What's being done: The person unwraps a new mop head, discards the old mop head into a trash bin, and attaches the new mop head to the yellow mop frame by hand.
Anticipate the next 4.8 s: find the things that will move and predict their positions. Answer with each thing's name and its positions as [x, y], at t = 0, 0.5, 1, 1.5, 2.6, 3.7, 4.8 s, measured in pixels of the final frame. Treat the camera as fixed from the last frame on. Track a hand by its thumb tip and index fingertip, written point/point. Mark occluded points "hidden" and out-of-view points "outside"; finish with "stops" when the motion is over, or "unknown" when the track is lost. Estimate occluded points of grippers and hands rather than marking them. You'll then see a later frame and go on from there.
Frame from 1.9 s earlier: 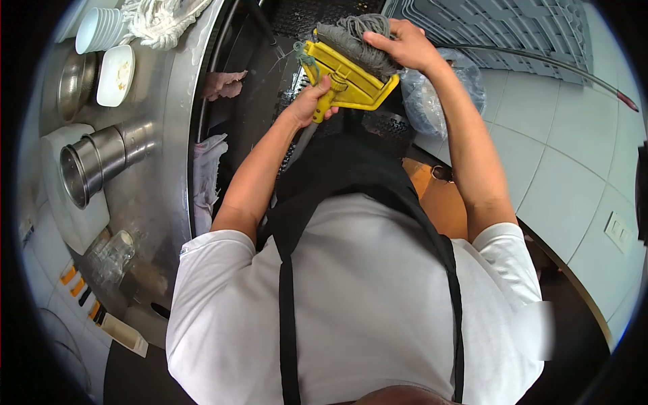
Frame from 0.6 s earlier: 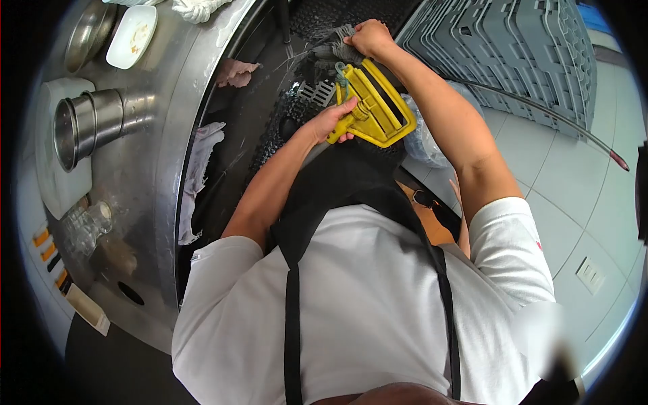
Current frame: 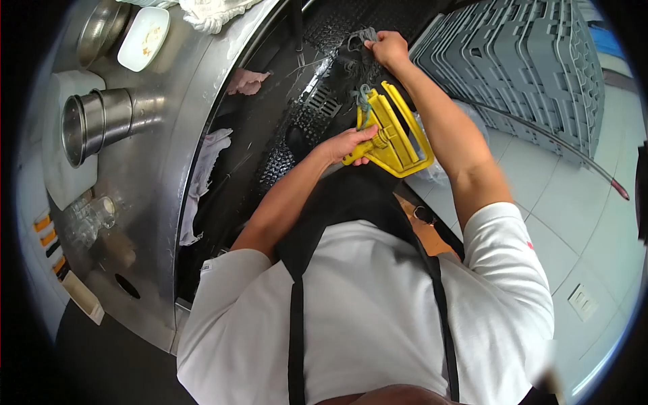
yellow mop frame with handle: [393, 136] [364, 115] [348, 103] [341, 97] [347, 100] [313, 114] [351, 157]
dirty gray string mop head: [358, 55] [421, 26] [535, 150] [445, 144] stops
clean white string mop head: [215, 12] [215, 12] [215, 12] [215, 12] [215, 12] [426, 26] [302, 73]
left hand: [376, 125]/[382, 146] [342, 105]/[354, 122] [331, 92]/[348, 111] [323, 85]/[341, 112] [324, 101]/[339, 116] [293, 124]/[313, 134] [317, 164]/[343, 145]
right hand: [367, 42]/[377, 45] [503, 26]/[503, 40] [640, 183]/[636, 180] [510, 182]/[513, 186] [217, 36]/[200, 42] outside [354, 40]/[352, 27]

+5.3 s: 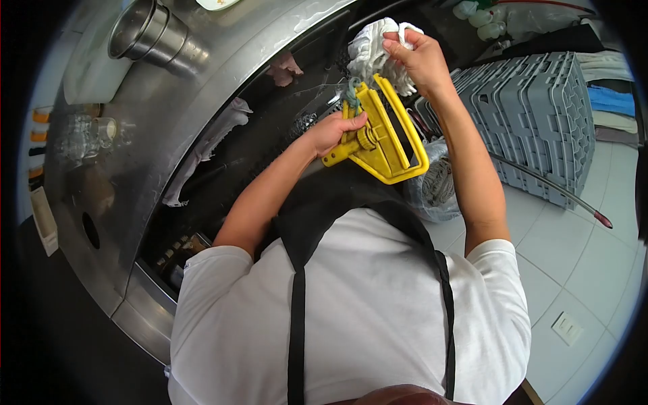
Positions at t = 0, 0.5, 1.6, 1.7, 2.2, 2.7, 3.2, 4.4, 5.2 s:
yellow mop frame with handle: [383, 135] [387, 126] [390, 127] [392, 127] [395, 126] [397, 126] [404, 121] [402, 139] [404, 144]
clean white string mop head: [377, 53] [352, 51] [362, 56] [362, 58] [372, 58] [379, 62] [380, 73] [376, 73] [389, 90]
left hand: [364, 113]/[377, 120] [368, 103]/[380, 110] [376, 110]/[380, 113] [377, 108]/[381, 112] [379, 104]/[380, 108] [387, 103]/[388, 107] [391, 103]/[390, 108] [393, 121]/[374, 122] [395, 123]/[381, 130]
right hand: [382, 42]/[380, 38] [374, 50]/[380, 40] [382, 55]/[387, 49] [379, 58]/[384, 52] [385, 65]/[392, 63] [396, 77]/[391, 71] [400, 66]/[407, 65] [405, 81]/[399, 76] [406, 101]/[403, 96]

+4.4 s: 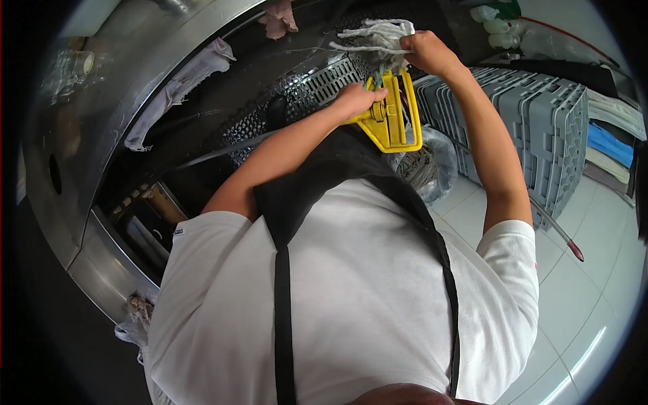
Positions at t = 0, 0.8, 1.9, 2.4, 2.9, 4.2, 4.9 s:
yellow mop frame with handle: [391, 115] [391, 121] [380, 117] [400, 118] [382, 129] [380, 48] [356, 80]
clean white string mop head: [379, 43] [388, 63] [384, 54] [389, 52] [393, 66] [329, 93] [446, 75]
left hand: [386, 93]/[364, 92] [388, 97]/[370, 101] [395, 77]/[379, 67] [416, 76]/[393, 63] [388, 63]/[396, 79] [371, 30]/[373, 53] [397, 53]/[398, 82]
right hand: [410, 55]/[405, 49] [406, 76]/[404, 70] [403, 72]/[397, 61] [394, 55]/[395, 41] [403, 100]/[408, 87] [340, 98]/[335, 104] [377, 138]/[379, 133]

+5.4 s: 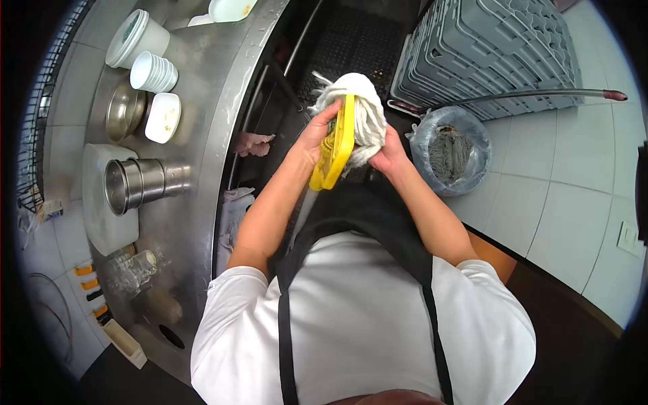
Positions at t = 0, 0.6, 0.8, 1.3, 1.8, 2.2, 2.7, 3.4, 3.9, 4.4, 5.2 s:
yellow mop frame with handle: [335, 147] [341, 148] [346, 147] [346, 151] [347, 146] [349, 149] [355, 152] [353, 156] [342, 159] [334, 161] [344, 164]
clean white string mop head: [359, 111] [402, 72] [390, 77] [352, 89] [355, 91] [373, 109] [380, 87] [330, 100] [349, 113] [365, 123] [373, 112]
left hand: [338, 100]/[357, 103] [325, 98]/[345, 110] [325, 94]/[351, 109] [329, 104]/[358, 113] [320, 100]/[341, 101] [324, 103]/[345, 108] [330, 104]/[336, 94] [340, 108]/[333, 92] [341, 108]/[348, 106] [355, 121]/[369, 127] [342, 109]/[349, 109]
right hand: [374, 115]/[360, 111] [392, 79]/[389, 66] [400, 60]/[388, 50] [375, 66]/[352, 64] [371, 75]/[346, 79] [381, 92]/[374, 85] [359, 70]/[348, 59] [335, 97]/[323, 92] [349, 121]/[342, 112] [368, 59]/[355, 46] [386, 102]/[384, 97]

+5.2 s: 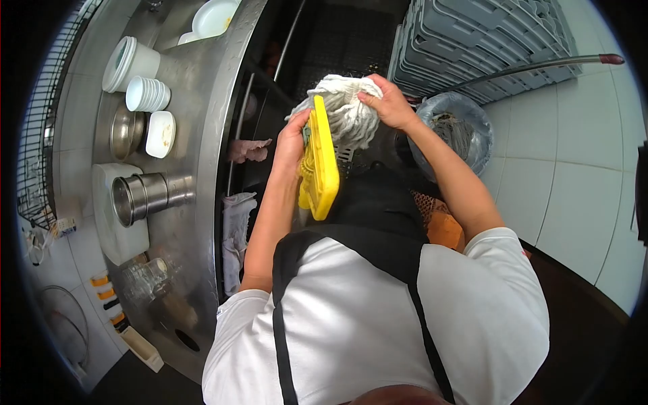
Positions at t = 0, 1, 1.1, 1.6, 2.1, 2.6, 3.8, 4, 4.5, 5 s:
yellow mop frame with handle: [319, 162] [311, 166] [312, 168] [324, 166] [332, 176] [323, 176] [321, 176] [320, 176] [344, 175] [352, 179]
clean white string mop head: [346, 106] [350, 117] [350, 117] [351, 114] [333, 104] [339, 108] [317, 160] [315, 161] [305, 149] [311, 157]
left hand: [310, 108]/[320, 107] [327, 117]/[339, 123] [329, 118]/[338, 124] [326, 114]/[346, 121] [333, 129]/[344, 134] [335, 131]/[345, 134] [327, 138]/[332, 127] [332, 142]/[328, 125] [334, 134]/[332, 127] [340, 156]/[332, 136]
right hand: [358, 95]/[357, 90] [340, 120]/[339, 97] [342, 119]/[340, 93] [359, 114]/[353, 96] [350, 114]/[352, 110] [354, 118]/[359, 115] [336, 192]/[335, 191] [341, 206]/[336, 192] [337, 198]/[341, 143] [349, 185]/[347, 147]

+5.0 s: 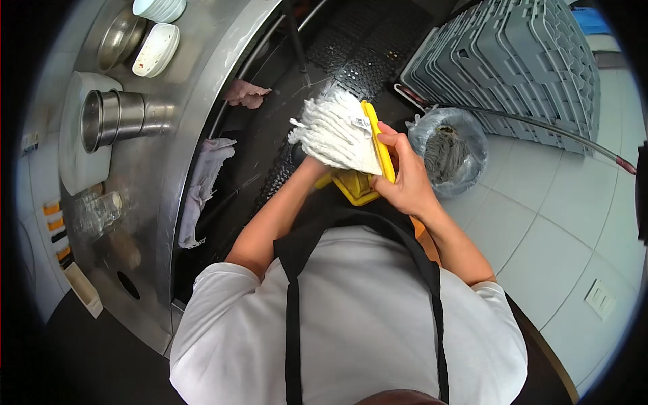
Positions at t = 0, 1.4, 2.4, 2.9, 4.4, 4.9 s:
yellow mop frame with handle: [367, 167] [361, 171] [366, 174] [356, 174] [383, 139] [379, 140]
clean white string mop head: [339, 132] [387, 84] [397, 132] [387, 140] [393, 107] [392, 118]
left hand: [355, 136]/[353, 113] [375, 142]/[383, 127] [381, 94]/[372, 72] [321, 97]/[318, 122] [381, 142]/[380, 129] [376, 142]/[376, 126]
right hand: [372, 177]/[382, 137] [377, 150]/[380, 137] [388, 151]/[383, 134] [389, 158]/[382, 139] [395, 59]/[400, 54] [397, 127]/[400, 102]

